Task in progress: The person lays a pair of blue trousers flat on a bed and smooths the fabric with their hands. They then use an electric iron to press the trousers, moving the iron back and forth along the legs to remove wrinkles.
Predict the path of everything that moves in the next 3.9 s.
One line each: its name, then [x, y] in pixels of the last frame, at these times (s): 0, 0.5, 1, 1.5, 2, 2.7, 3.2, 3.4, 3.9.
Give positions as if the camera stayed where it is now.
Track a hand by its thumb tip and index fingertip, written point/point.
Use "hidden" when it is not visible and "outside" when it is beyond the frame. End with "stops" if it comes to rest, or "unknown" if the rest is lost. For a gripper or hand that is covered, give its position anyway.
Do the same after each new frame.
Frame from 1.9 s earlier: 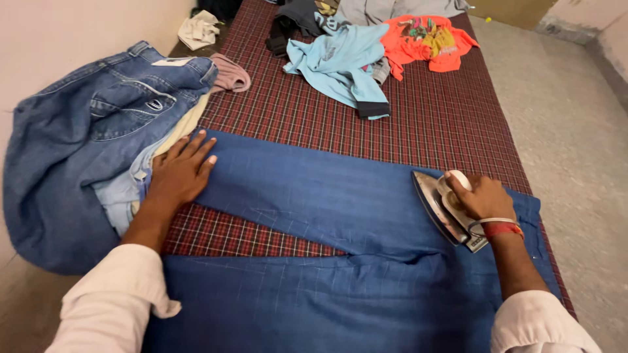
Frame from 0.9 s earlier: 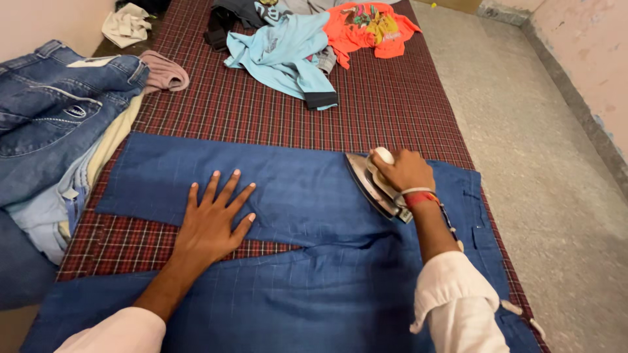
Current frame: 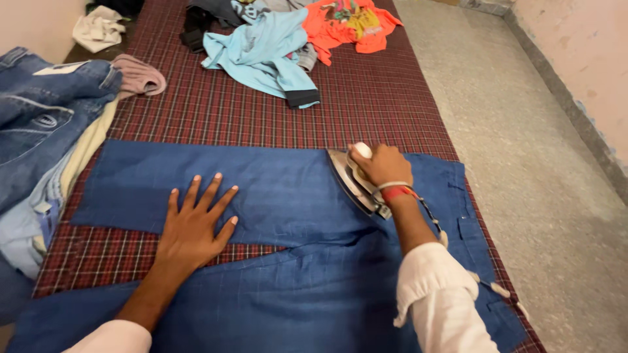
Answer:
metal electric iron with white handle: [358, 180] [378, 191] [411, 204] [403, 190] [410, 207] [386, 193] stops
left hand: [234, 220]/[233, 186] [236, 221]/[236, 188] [352, 273]/[357, 238] [343, 279]/[349, 246] [343, 282]/[349, 253] [347, 257]/[358, 241] [345, 267]/[358, 254] [351, 266]/[360, 255] [377, 264]/[378, 240]
right hand: [347, 149]/[372, 163] [383, 179]/[387, 157] [417, 192]/[417, 158] [415, 177]/[415, 148] [413, 199]/[411, 164] [396, 180]/[403, 171] [395, 179]/[402, 170] [395, 179]/[401, 169] [387, 179]/[398, 172]

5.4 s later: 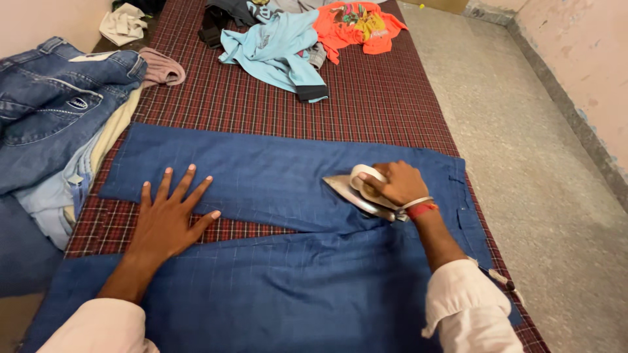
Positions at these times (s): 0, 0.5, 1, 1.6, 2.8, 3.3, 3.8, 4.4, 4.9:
metal electric iron with white handle: [363, 194] [354, 196] [347, 212] [361, 207] [359, 202] [331, 198] [328, 208] [318, 205] [320, 178]
left hand: [218, 216]/[208, 178] [201, 218]/[193, 180] [196, 215]/[187, 179] [185, 207]/[174, 179] [238, 221]/[222, 180] stops
right hand: [360, 176]/[370, 176] [349, 181]/[360, 179] [345, 202]/[355, 194] [355, 188]/[372, 190] [354, 185]/[364, 181] [324, 184]/[338, 180] [322, 197]/[334, 191] [311, 188]/[330, 187] [313, 151]/[337, 157]

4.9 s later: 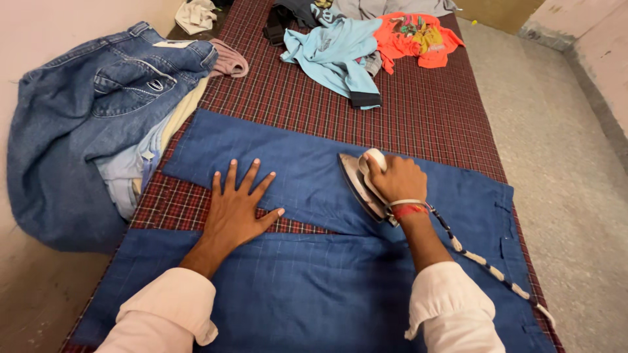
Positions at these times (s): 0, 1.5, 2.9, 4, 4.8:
metal electric iron with white handle: [367, 185] [400, 200] [385, 178] [376, 181] [370, 171]
left hand: [282, 213]/[271, 173] [282, 212]/[272, 173] [284, 210]/[274, 170] [284, 210]/[275, 172] [293, 194]/[291, 163]
right hand: [366, 158]/[386, 167] [404, 169]/[419, 183] [385, 144]/[396, 171] [370, 147]/[389, 167] [368, 146]/[366, 125]

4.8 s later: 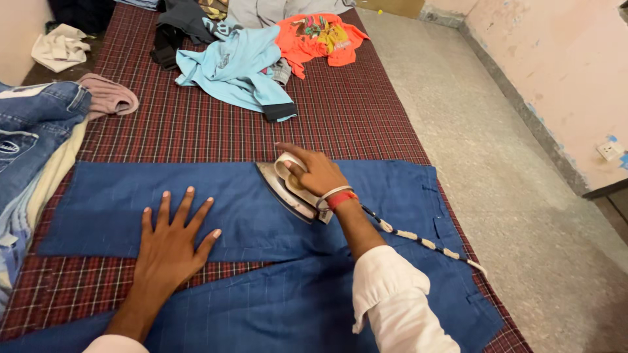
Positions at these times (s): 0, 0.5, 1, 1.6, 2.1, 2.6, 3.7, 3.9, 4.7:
metal electric iron with white handle: [292, 189] [296, 202] [289, 183] [295, 200] [284, 190] [308, 219] [302, 236] [284, 236] [265, 248]
left hand: [218, 232]/[208, 198] [216, 234]/[208, 199] [219, 231]/[210, 197] [218, 230]/[210, 197] [218, 228]/[209, 195] [214, 233]/[207, 199] [198, 240]/[195, 204] [197, 239]/[194, 203] [192, 239]/[192, 206]
right hand: [284, 164]/[277, 142] [286, 178]/[278, 165] [283, 158]/[277, 149] [286, 174]/[282, 161] [275, 161]/[272, 151] [302, 193]/[293, 183] [297, 217]/[286, 207] [278, 219]/[268, 209] [258, 239]/[249, 225]

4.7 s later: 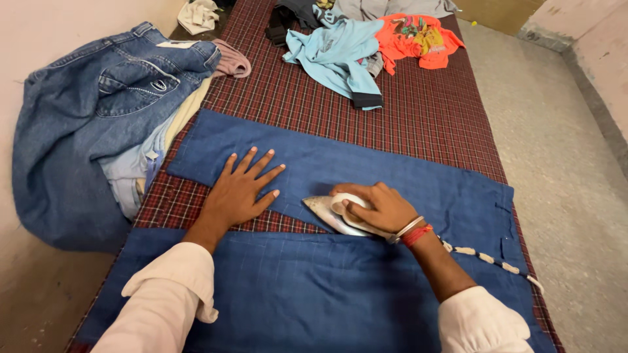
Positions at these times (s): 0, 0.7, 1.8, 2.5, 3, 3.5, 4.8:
metal electric iron with white handle: [343, 214] [326, 212] [338, 177] [349, 179] [352, 171] [363, 169] [327, 160]
left hand: [276, 193]/[281, 165] [269, 185]/[280, 164] stops
right hand: [341, 203]/[332, 191] [322, 199]/[317, 186] [334, 151]/[332, 140] [348, 150]/[347, 140] [350, 142]/[351, 131] [363, 140]/[364, 129] [323, 134]/[322, 124]

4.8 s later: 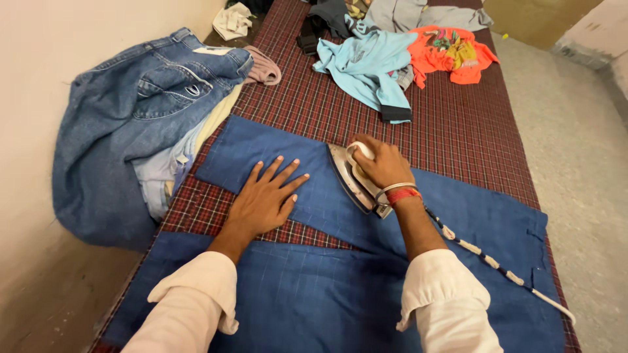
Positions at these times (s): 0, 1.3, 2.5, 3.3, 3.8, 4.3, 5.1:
metal electric iron with white handle: [357, 177] [344, 196] [326, 217] [326, 163] [321, 201] [313, 215] [308, 187]
left hand: [294, 197]/[305, 175] [280, 196]/[282, 166] [277, 193]/[281, 165] [276, 191]/[278, 161] [277, 191]/[280, 160] [261, 185]/[263, 158] [257, 183]/[257, 156]
right hand: [355, 151]/[354, 139] [341, 168]/[338, 157] [319, 186]/[321, 173] [318, 130]/[325, 121] [315, 170]/[317, 159] [306, 182]/[310, 171] [300, 156]/[303, 144]

